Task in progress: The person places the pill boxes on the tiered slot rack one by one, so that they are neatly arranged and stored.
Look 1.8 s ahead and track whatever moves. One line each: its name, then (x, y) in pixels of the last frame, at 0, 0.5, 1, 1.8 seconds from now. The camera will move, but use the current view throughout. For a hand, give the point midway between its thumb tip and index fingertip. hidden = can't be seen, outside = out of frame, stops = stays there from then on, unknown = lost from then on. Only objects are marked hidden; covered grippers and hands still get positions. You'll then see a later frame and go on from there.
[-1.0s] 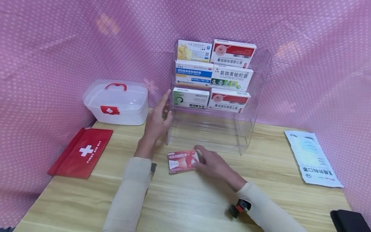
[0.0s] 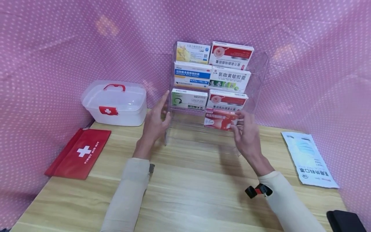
small red pill box: (221, 120) (214, 121) (197, 119) (184, 118)
right hand: (230, 120) (224, 119) (206, 116) (195, 120)

